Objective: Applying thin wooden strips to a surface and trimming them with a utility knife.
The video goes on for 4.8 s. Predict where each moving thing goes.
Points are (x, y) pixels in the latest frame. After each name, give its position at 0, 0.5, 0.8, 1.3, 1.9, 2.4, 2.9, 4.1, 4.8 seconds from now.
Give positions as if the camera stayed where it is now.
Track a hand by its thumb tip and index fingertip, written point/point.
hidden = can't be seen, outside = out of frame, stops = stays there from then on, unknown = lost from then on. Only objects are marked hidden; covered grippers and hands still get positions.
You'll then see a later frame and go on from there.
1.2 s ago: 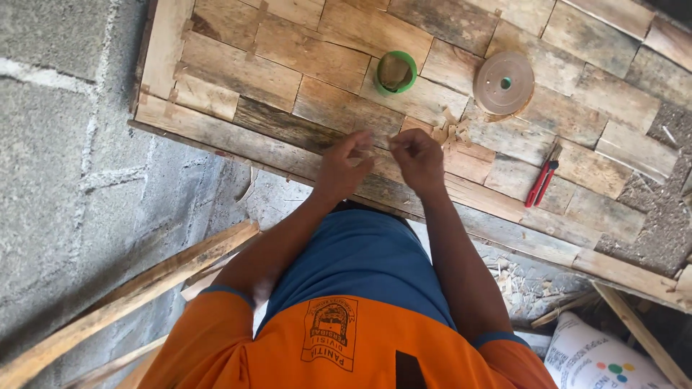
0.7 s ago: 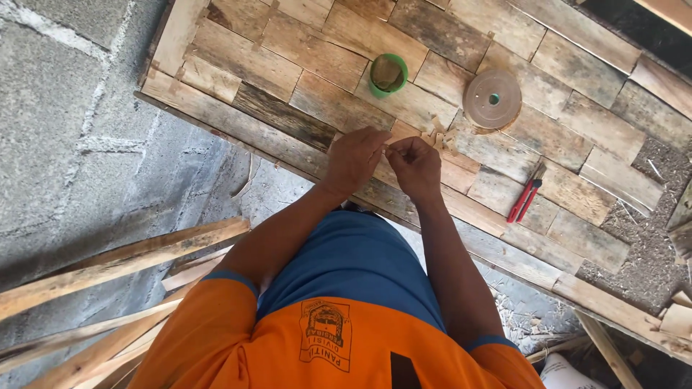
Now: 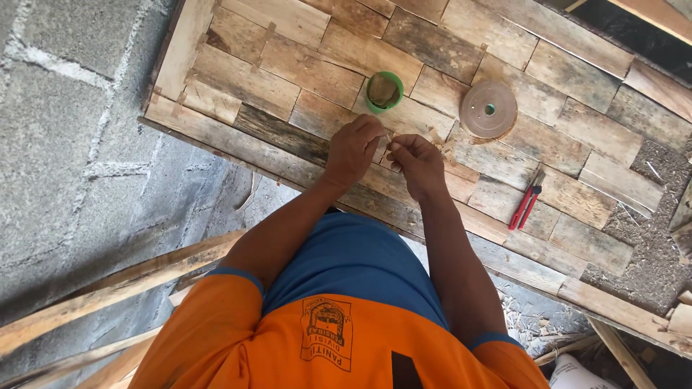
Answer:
short strip of brown paper tape: (388, 138) (387, 111) (380, 100) (378, 96) (374, 106) (378, 95) (382, 93) (385, 91) (375, 86)
left hand: (378, 134)/(381, 130) (376, 110)/(378, 104) (370, 99)/(376, 91) (375, 90)/(374, 80) (373, 98)/(371, 88) (376, 86)/(373, 61) (380, 88)/(352, 74) (380, 84)/(374, 84) (371, 80)/(363, 82)
right hand: (397, 143)/(395, 142) (392, 114)/(399, 109) (386, 104)/(393, 99) (387, 100)/(388, 96) (384, 102)/(384, 99) (377, 93)/(388, 94) (382, 92)/(398, 90) (392, 93)/(407, 83) (378, 86)/(396, 88)

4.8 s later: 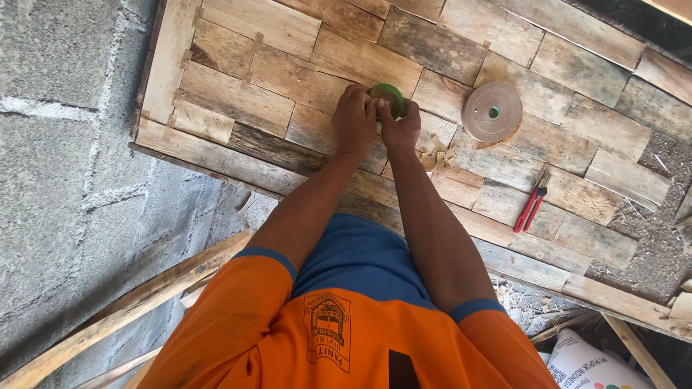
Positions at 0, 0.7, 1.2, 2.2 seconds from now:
short strip of brown paper tape: (377, 102) (379, 105) (356, 115) (303, 157)
left hand: (374, 97)/(366, 100) (374, 98)/(368, 101) (348, 114)/(348, 117) (298, 162)/(301, 164)
right hand: (380, 100)/(398, 99) (386, 101)/(396, 103) (376, 112)/(385, 104) (308, 154)/(309, 156)

